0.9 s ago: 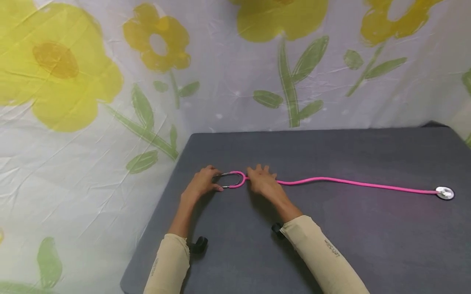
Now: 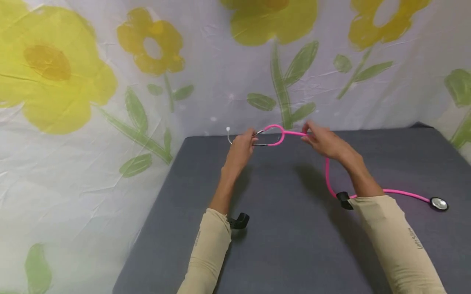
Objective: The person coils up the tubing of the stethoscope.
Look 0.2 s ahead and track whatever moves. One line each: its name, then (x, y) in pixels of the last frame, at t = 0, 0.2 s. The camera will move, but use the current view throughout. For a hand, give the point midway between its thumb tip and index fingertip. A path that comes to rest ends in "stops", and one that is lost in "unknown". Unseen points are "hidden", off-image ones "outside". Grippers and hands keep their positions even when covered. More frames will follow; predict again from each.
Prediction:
pink stethoscope: (303, 135) (326, 122)
left hand: (252, 139) (276, 131)
right hand: (296, 136) (329, 123)

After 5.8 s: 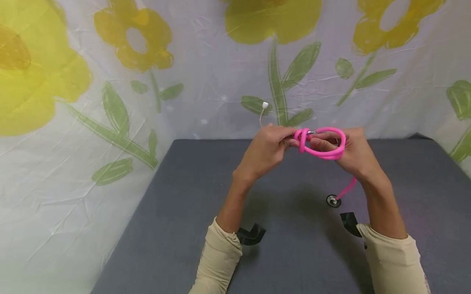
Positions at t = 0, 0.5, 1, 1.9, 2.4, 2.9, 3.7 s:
pink stethoscope: (306, 143) (293, 129) (294, 135) (316, 157) (299, 130) (291, 126) (303, 143)
left hand: (297, 143) (283, 127) (283, 136) (305, 157) (287, 132) (278, 128) (285, 144)
right hand: (306, 143) (291, 156) (307, 150) (322, 135) (302, 144) (297, 153) (313, 139)

